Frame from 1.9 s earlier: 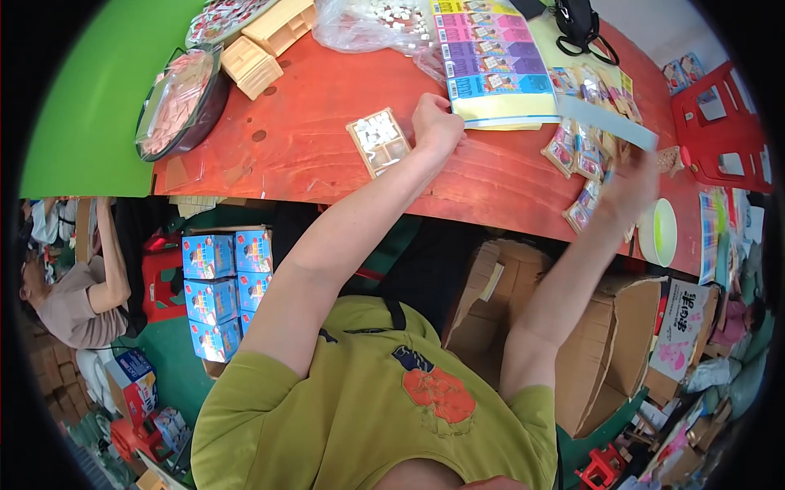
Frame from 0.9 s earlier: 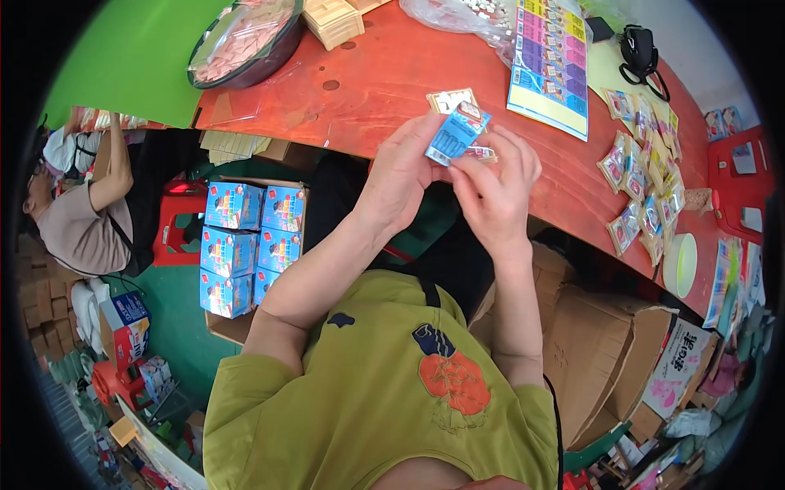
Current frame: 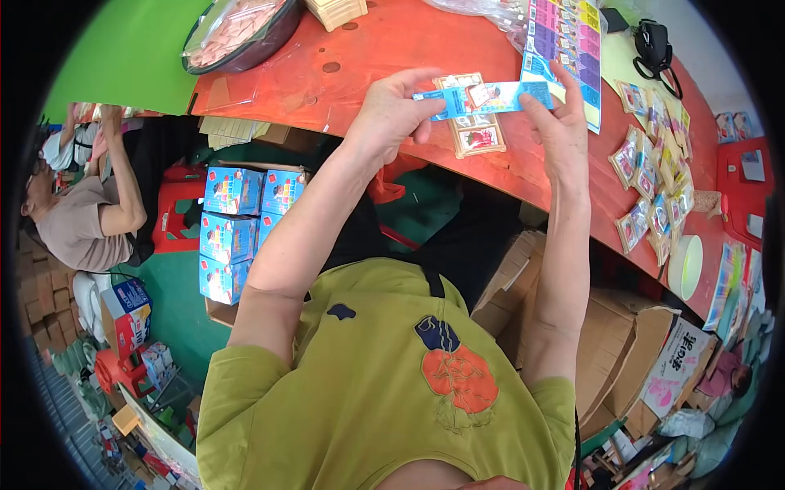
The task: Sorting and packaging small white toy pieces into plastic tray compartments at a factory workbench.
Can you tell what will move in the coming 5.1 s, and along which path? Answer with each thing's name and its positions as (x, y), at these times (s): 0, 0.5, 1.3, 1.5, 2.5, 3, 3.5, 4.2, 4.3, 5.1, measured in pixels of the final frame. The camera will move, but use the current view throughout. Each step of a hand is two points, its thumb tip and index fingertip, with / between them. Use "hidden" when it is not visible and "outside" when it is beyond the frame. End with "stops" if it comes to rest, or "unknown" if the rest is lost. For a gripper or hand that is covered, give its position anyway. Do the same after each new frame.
blue label strip: (483, 99) (471, 116) (444, 159) (442, 160) (446, 184) (424, 159) (432, 266) (604, 169) hidden hidden
filled beige toy tray: (470, 119) (470, 119) (446, 156) (443, 158) (460, 173) (433, 211) (398, 291) (612, 131) (641, 125) hidden
colorful sticker sheet: (564, 59) (564, 59) (564, 59) (564, 59) (564, 59) (564, 59) (564, 59) (564, 59) (564, 59) (564, 43)
left hand: (442, 104)/(434, 79) (439, 122)/(423, 102) (427, 167)/(418, 169) (442, 167)/(444, 164) (444, 198)/(441, 180) (415, 213)/(412, 184) (414, 284)/(428, 248) (472, 169)/(480, 127) (469, 153)/(477, 121) (546, 57)/(542, 42)
right hand: (524, 93)/(548, 65) (506, 111)/(507, 100) (480, 164)/(467, 149) (482, 156)/(480, 139) (470, 196)/(463, 181) (449, 224)/(462, 207) (425, 273)/(437, 258) (595, 166)/(602, 151) (641, 154)/(652, 147) (590, 83)/(598, 75)

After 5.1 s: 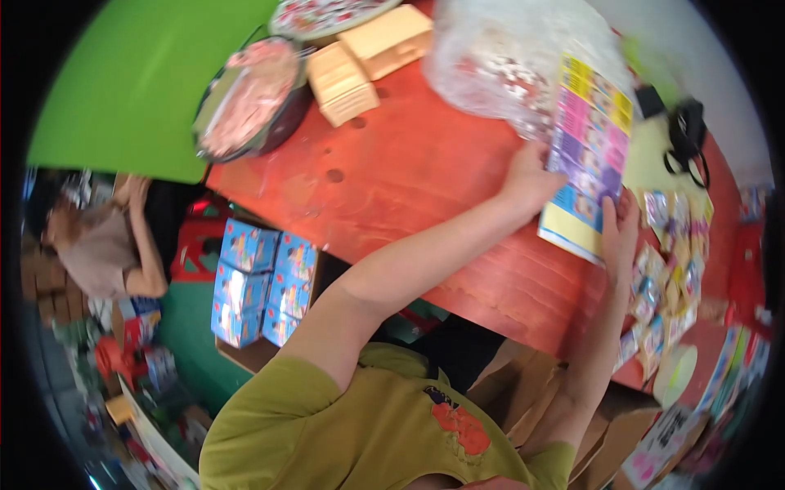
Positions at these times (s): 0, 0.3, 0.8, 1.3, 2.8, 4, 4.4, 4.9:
colorful sticker sheet: (587, 157) (567, 169) (567, 230) (679, 271) (690, 210) stops
stack of beige trays: (342, 83) (342, 83) (342, 83) (342, 83) (381, 139) (428, 292) (420, 304) (443, 234)
left hand: (564, 175)/(564, 153) (536, 183)/(542, 171) (499, 248)/(510, 228) (506, 299)/(513, 285) (409, 206)/(384, 175) (411, 291)/(455, 287) (420, 334)/(434, 293) (445, 268)/(454, 217)
right hand: (608, 197)/(620, 183) (592, 203)/(588, 195) (594, 263)/(589, 244) (696, 288)/(694, 278) (433, 142)/(436, 141) (434, 328)/(440, 322) (436, 347)/(443, 343) (504, 272)/(505, 251)

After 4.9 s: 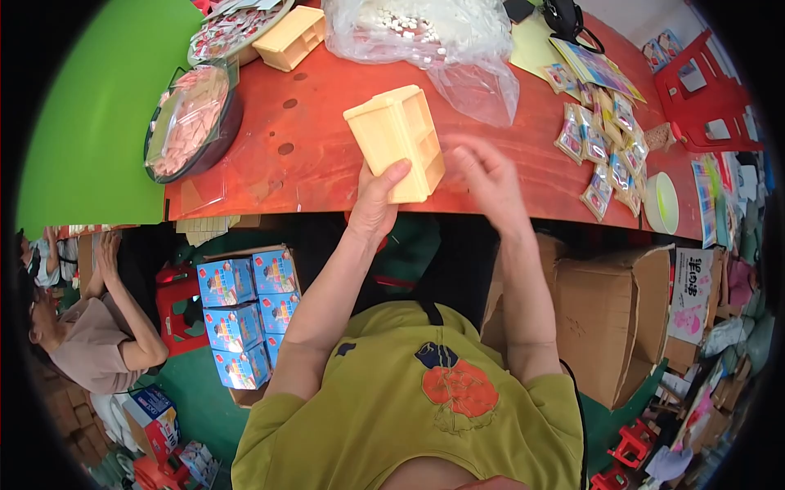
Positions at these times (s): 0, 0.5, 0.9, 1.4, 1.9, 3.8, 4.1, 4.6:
stack of beige trays: (395, 142) (392, 144) (391, 140) (383, 134) (414, 130) (329, 151) (308, 153) (310, 151)
clear plastic bag of white pieces: (423, 31) (416, 11) (420, 12) (424, 25) stops
beige compartment tray: hidden hidden hidden hidden (445, 125) (530, 157) stops
left hand: (409, 163)/(398, 134) (388, 176)/(400, 152) (380, 171)/(401, 151) (410, 159)/(398, 135) (432, 150)/(416, 127) (367, 169)/(354, 143) (333, 169)/(313, 146) (328, 174)/(314, 151)
right hand: (459, 150)/(452, 138) (464, 61)/(457, 52) (465, 64)/(469, 57) (420, 168)/(423, 163) (455, 155)/(457, 161) (377, 172)/(382, 171) (383, 157)/(390, 161) (350, 176)/(360, 171)

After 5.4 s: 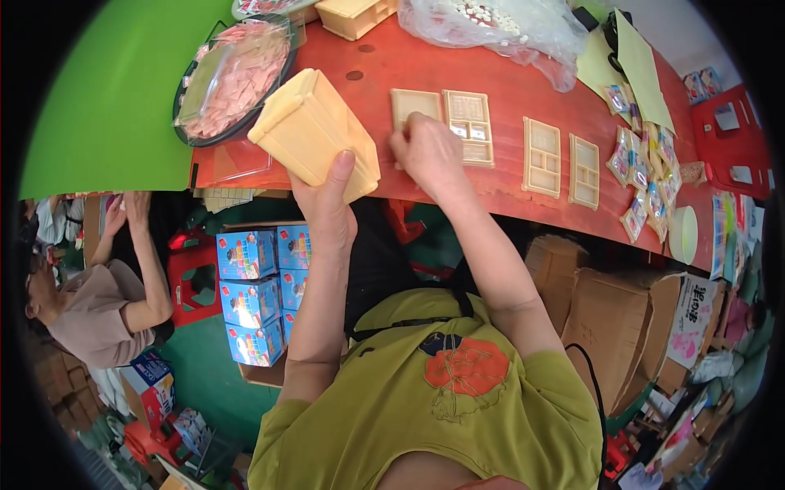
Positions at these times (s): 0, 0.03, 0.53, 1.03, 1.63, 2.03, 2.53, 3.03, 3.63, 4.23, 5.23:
stack of beige trays: (314, 135) (316, 134) (356, 135) (298, 140) (401, 130) (471, 111) (533, 101) (529, 77) (529, 76) (496, 63) (429, 57)
beige compartment tray: (469, 127) (469, 127) (469, 127) (469, 127) (504, 150) (498, 154) stops
beige compartment tray: (416, 115) (423, 116) (446, 129) stops
beige compartment tray: hidden hidden hidden (395, 117) (395, 127) (395, 134) stops
left hand: (349, 151)/(307, 128) (351, 152)/(309, 128) (391, 154)/(360, 127) (332, 158)/(292, 136) (426, 159)/(390, 121) (484, 139)/(456, 102) (542, 123)/(517, 92) (547, 83)/(524, 74) (550, 82)/(526, 73) (513, 62)/(494, 57) (451, 54)/(430, 53)
right hand: (395, 131)/(409, 136) (402, 131)/(417, 136) (397, 162)/(401, 161) (373, 132)/(390, 138) (471, 110)/(481, 95) (498, 157)/(501, 154) (551, 141)/(553, 144) (588, 107)/(589, 109) (549, 100)/(547, 101) (553, 101)/(557, 106) (515, 86)/(522, 90)

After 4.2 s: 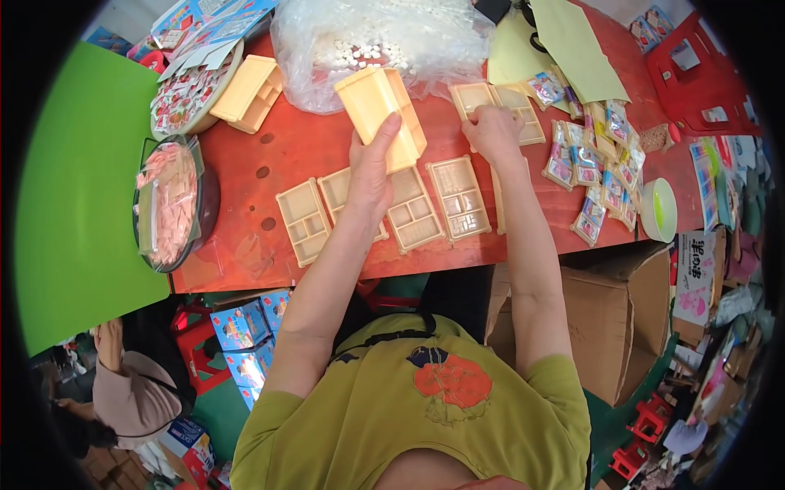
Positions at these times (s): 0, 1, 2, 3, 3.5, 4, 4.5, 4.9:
stack of beige trays: (380, 118) (310, 144) (261, 179) (264, 189) (268, 187) (247, 200) (256, 233) (290, 226)
beige compartment tray: hidden (424, 106) (417, 123) stops
beige compartment tray: hidden hidden (362, 107) (372, 122) (373, 134) stops
beige compartment tray: hidden hidden hidden hidden hidden (295, 145) (317, 120) (312, 147)
left hand: (391, 116)/(383, 106) (320, 141)/(314, 133) (268, 180)/(264, 165) (269, 192)/(267, 175) (274, 190)/(274, 173) (254, 203)/(249, 187) (261, 242)/(259, 219) (266, 241)/(294, 212)
right hand: (469, 120)/(476, 124) (421, 121)/(431, 121) (364, 125)/(373, 126) (375, 137)/(386, 135) (319, 163)/(326, 159) (296, 160)/(303, 163) (307, 141)/(320, 140) (296, 200)/(297, 196)

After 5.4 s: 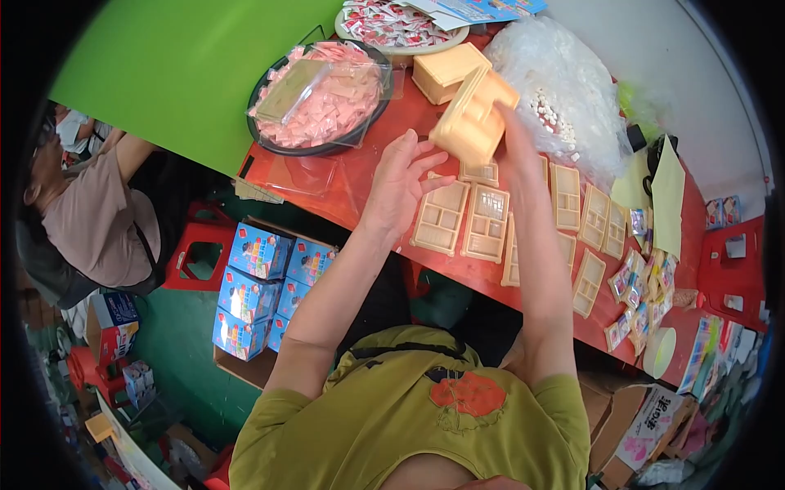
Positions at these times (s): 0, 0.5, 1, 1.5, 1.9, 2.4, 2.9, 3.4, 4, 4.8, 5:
stack of beige trays: (475, 115) (460, 58) stops
beige compartment tray: (480, 169) (480, 169) (480, 169) (480, 169) (480, 169) (480, 169) (480, 169) (475, 154) stops
handful of small white pieces: hidden hidden hidden hidden hidden hidden hidden (557, 109) (476, 135) stops
left hand: (414, 138)/(425, 138) (387, 229)/(394, 225) (108, 339)/(159, 347) (113, 375)/(157, 403) (129, 366)/(180, 413) (489, 195)/(481, 187) (470, 161)/(468, 148) (464, 164)/(460, 159) stops
right hand: (494, 103)/(485, 101) (486, 46)/(469, 58) (396, 203)/(396, 188) (371, 270)/(364, 259) (469, 198)/(465, 186) (536, 103)/(542, 89) (533, 111)/(535, 101) (552, 103)/(550, 103) (478, 139)/(479, 123) (499, 137)/(500, 134) (514, 148)/(516, 144)

